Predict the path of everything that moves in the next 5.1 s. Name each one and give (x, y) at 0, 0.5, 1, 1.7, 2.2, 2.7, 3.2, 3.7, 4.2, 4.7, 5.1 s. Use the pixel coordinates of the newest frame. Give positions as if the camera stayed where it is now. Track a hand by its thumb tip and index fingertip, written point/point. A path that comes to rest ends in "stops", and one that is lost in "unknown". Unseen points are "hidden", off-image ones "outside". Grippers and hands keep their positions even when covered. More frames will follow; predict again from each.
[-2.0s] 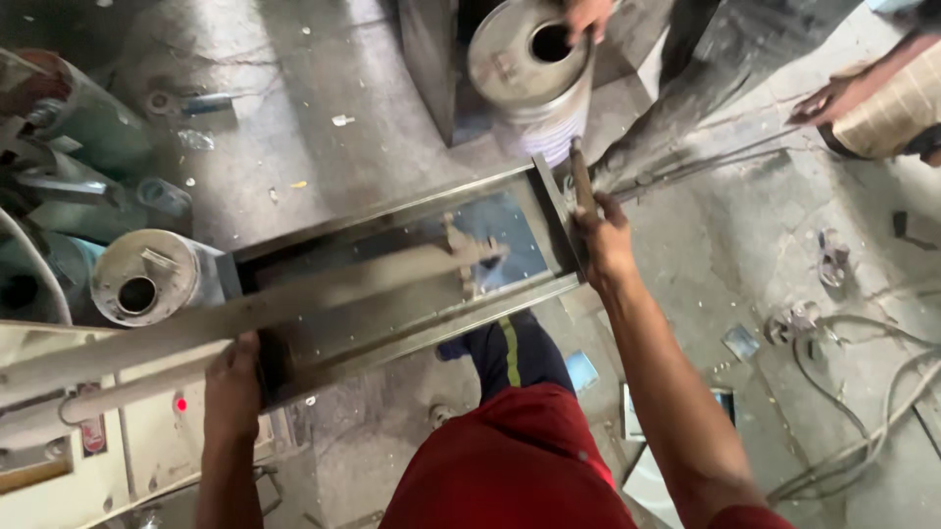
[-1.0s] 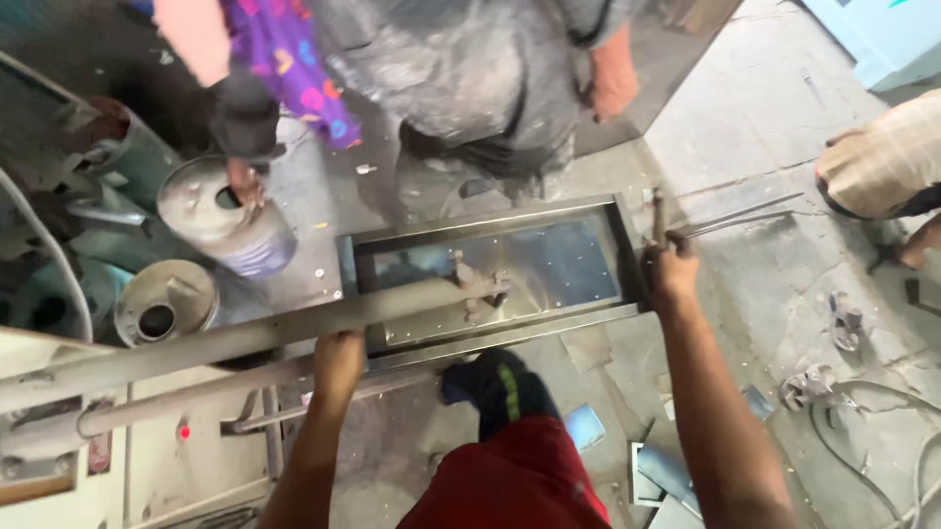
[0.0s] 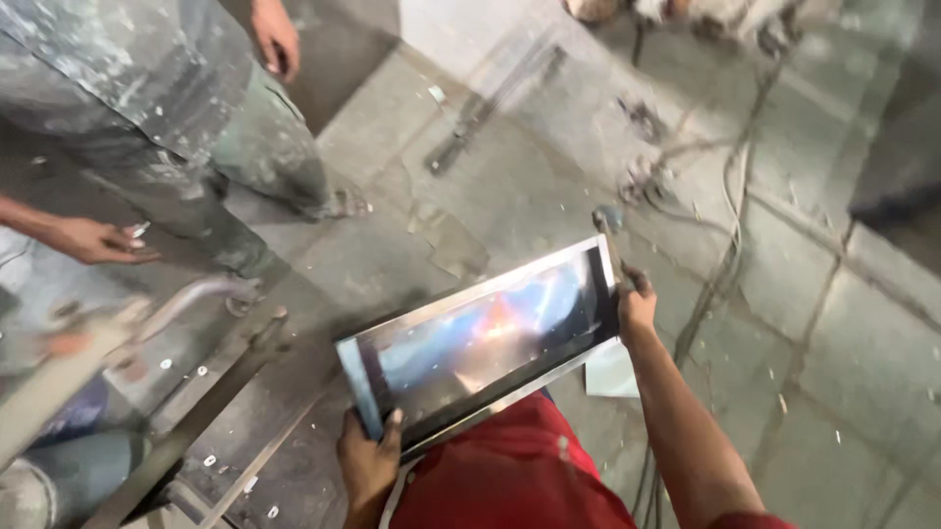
long rectangular metal tray: (482, 341) (459, 334) (507, 282) (469, 251) (414, 230) (487, 256) (607, 291) (639, 331) (631, 341) (677, 340) (592, 340)
wooden-handled hammer: (613, 253) (589, 401) (506, 353) (482, 350) (539, 476) (539, 437) (469, 408) (526, 431) (552, 453) (526, 437) (506, 424)
large metal sheet with folded lip: hidden (553, 511) (553, 511) (553, 511) (553, 511) (553, 511) (553, 511) (553, 511) (553, 511) (670, 510) (665, 384)
grey metal sheet with folded lip: hidden hidden hidden hidden hidden hidden hidden hidden hidden (646, 400) (628, 318)
left hand: (394, 418)/(374, 415) (400, 367)/(390, 388) (459, 290)/(444, 276) (431, 241)/(422, 225) (404, 233)/(400, 216) (471, 264)/(456, 253) (582, 297)/(569, 287) (579, 336)/(578, 330) (578, 350)/(571, 347) (603, 364)/(597, 358) (547, 310)/(546, 309)
right hand: (613, 280)/(620, 268) (606, 411)/(611, 398) (544, 356)/(545, 343) (503, 326)/(515, 312) (559, 445)/(562, 450) (561, 403)/(560, 404) (525, 373)/(518, 377) (568, 393)/(580, 395) (613, 408)/(627, 418) (663, 448)/(663, 455) (626, 327)/(636, 337)

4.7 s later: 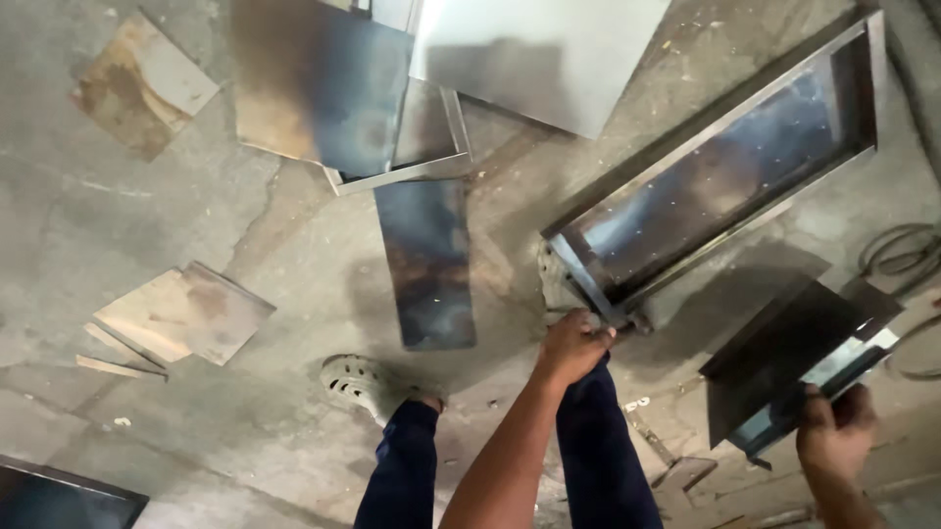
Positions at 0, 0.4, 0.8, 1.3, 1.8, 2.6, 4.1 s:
long rectangular metal tray: (720, 173) (563, 325) (563, 325) (563, 325) (563, 325) (563, 325) hidden
wooden-handled hammer: (556, 359) (525, 369) (525, 369) (525, 369) (525, 369) (525, 369) hidden
large metal sheet with folded lip: (809, 353) (706, 205) (770, 299) (307, 393) (294, 437) (277, 438) outside
grey metal sheet with folded lip: (757, 382) (603, 248) (481, 392) (481, 392) (481, 392) (481, 392) hidden
small flat tarnished metal sheet: (200, 313) (200, 313) (200, 313) (200, 313) (131, 285) (267, 367) hidden
left hand: (612, 331)/(588, 311) (442, 332)/(439, 329) (447, 463)/(452, 456) outside outside outside unknown
right hand: (811, 386)/(818, 395) (595, 218)/(628, 225) (642, 365)/(650, 377) outside (153, 331)/(96, 277) (270, 511)/(285, 512) unknown

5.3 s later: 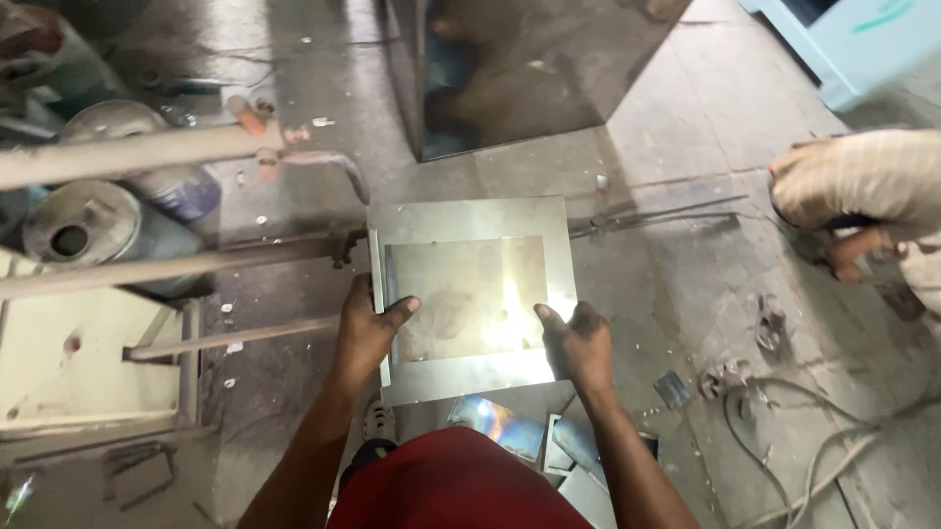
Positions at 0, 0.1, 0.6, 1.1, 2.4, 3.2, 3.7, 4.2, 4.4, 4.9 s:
large metal sheet with folded lip: (472, 300) (470, 305) (434, 304) (347, 269) (356, 258) (314, 304) (307, 321) (322, 308) (346, 275) (373, 289)
small flat tarnished metal sheet: (465, 298) (464, 306) (427, 308) (337, 268) (342, 255) (295, 292) (284, 310) (301, 295) (327, 262) (353, 280)
left hand: (413, 302)/(391, 280) (406, 310)/(387, 285) (364, 325)/(340, 294) (283, 277)/(262, 250) (297, 259)/(285, 236) (252, 298)/(244, 269) (232, 320)/(229, 294) (248, 335)/(243, 322) (275, 300)/(272, 288) (300, 313)/(296, 294)
right hand: (542, 308)/(561, 332) (540, 309)/(561, 332) (504, 302)/(525, 321) (416, 262)/(443, 287) (420, 264)/(438, 291) (381, 295)/(403, 322) (381, 315)/(407, 343) (394, 308)/(419, 330) (416, 282)/(428, 298) (439, 296)/(453, 315)

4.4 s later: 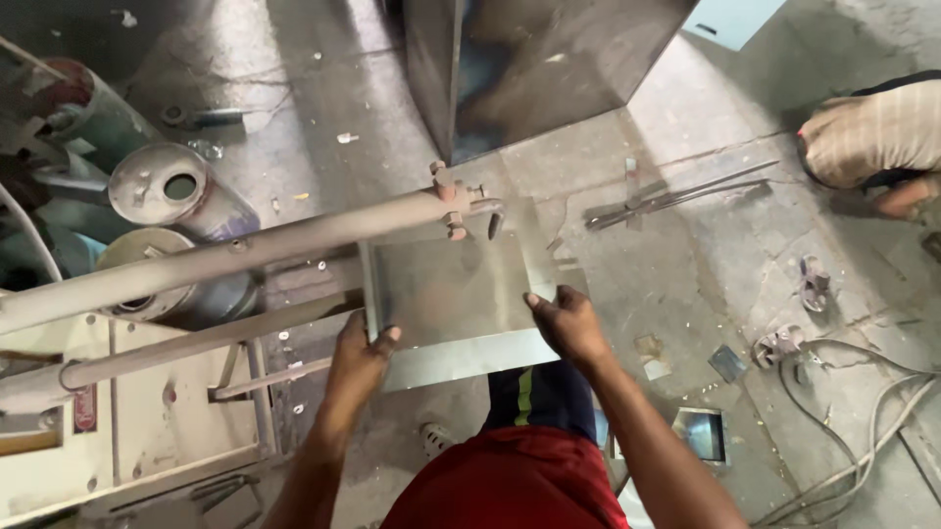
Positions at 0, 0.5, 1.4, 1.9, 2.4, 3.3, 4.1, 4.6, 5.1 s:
large metal sheet with folded lip: (459, 297) (487, 308) (540, 318) (537, 294) (560, 296) (565, 243) (552, 205) (554, 215) (525, 218)
small flat tarnished metal sheet: (451, 288) (480, 304) (536, 315) (534, 290) (553, 295) (559, 242) (549, 198) (550, 212) (525, 218)
left hand: (395, 330)/(386, 318) (420, 340)/(409, 321) (477, 353)/(463, 340) (482, 328)/(466, 304) (500, 327)/(480, 315) (492, 282)/(490, 294) (478, 234)/(474, 247) (485, 264)/(484, 259) (457, 255)/(455, 265)
right hand: (530, 297)/(541, 311) (553, 308)/(569, 325) (607, 324)/(623, 342) (602, 299)/(618, 315) (615, 307)/(634, 318) (618, 249)/(638, 265) (607, 201)/(622, 206) (609, 219)/(622, 228) (606, 223)/(602, 216)

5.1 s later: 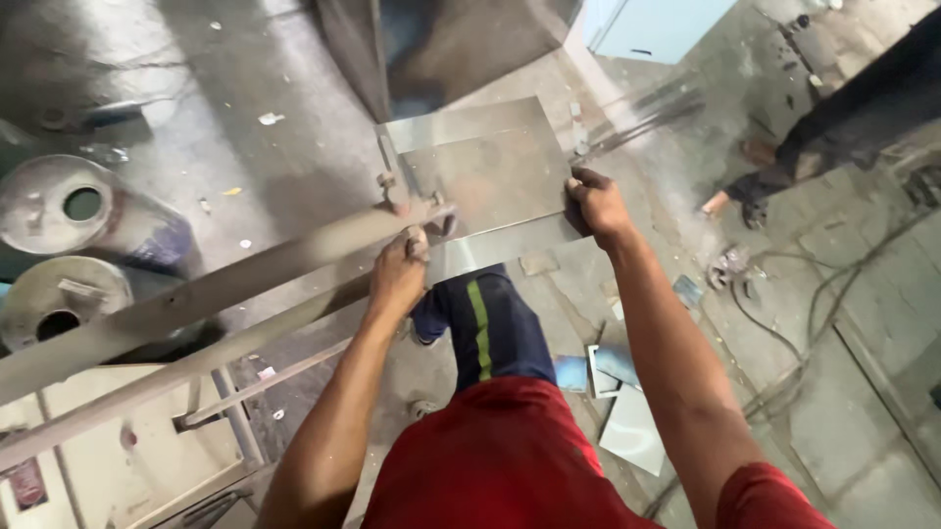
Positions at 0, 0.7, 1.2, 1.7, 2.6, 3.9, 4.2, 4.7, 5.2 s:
large metal sheet with folded lip: (482, 188) (474, 201) (440, 198) (438, 212) (391, 223) (391, 256) (382, 250) (397, 294) (402, 285)
small flat tarnished metal sheet: (482, 188) (474, 198) (440, 195) (433, 209) (383, 219) (384, 257) (376, 250) (390, 293) (394, 284)
left hand: (415, 238)/(416, 248) (417, 264)/(415, 257) (381, 258)/(380, 268) (370, 287)/(367, 285) (321, 296)/(322, 300) (306, 327)/(311, 339) (299, 321)/(304, 327) (306, 365)/(317, 381) (306, 355)/(315, 375)
right hand: (566, 183)/(561, 175) (563, 189)/(561, 175) (535, 182)/(533, 170) (532, 197)/(524, 191) (503, 218)/(502, 237) (499, 263)/(497, 283) (492, 258)/(495, 280) (506, 307)/(507, 327) (508, 299)/(514, 320)

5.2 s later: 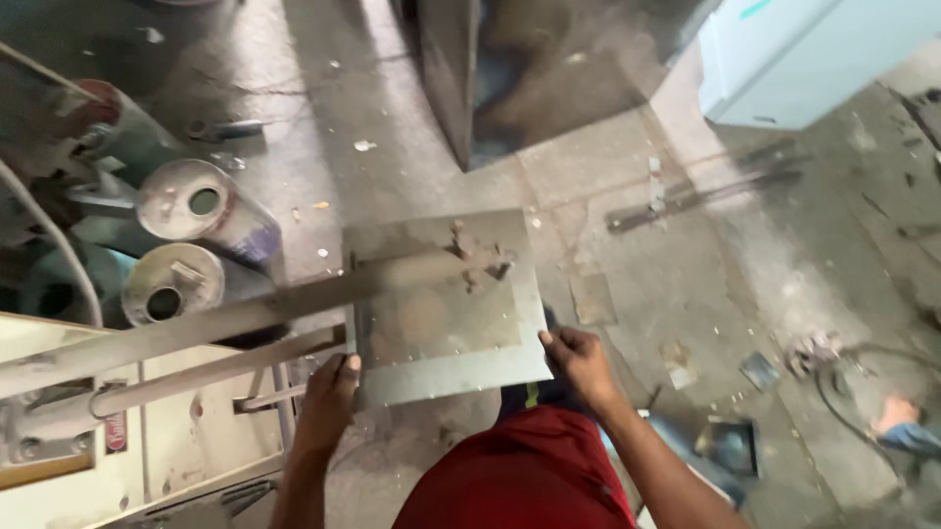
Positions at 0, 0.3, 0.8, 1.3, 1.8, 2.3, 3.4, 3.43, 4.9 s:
large metal sheet with folded lip: (447, 307) (470, 288) (489, 302) (525, 271) (535, 290) (544, 273) (507, 266) (497, 258) (434, 251)
small flat tarnished metal sheet: (440, 306) (464, 285) (483, 299) (522, 268) (530, 287) (540, 268) (503, 262) (493, 254) (429, 247)
left hand: (353, 360)/(359, 379) (388, 337)/(391, 356) (405, 348)/(402, 369) (451, 319)/(449, 331) (465, 335)/(464, 346) (477, 314)/(471, 320) (422, 293)/(423, 297) (415, 288)/(416, 293) (363, 300)/(369, 317)
right hand: (545, 334)/(549, 356) (566, 304)/(564, 322) (583, 327)/(581, 348) (622, 290)/(617, 302) (633, 312)/(627, 330) (633, 299)/(627, 315) (601, 294)/(596, 310) (592, 289)/(587, 305) (537, 258)/(534, 273)

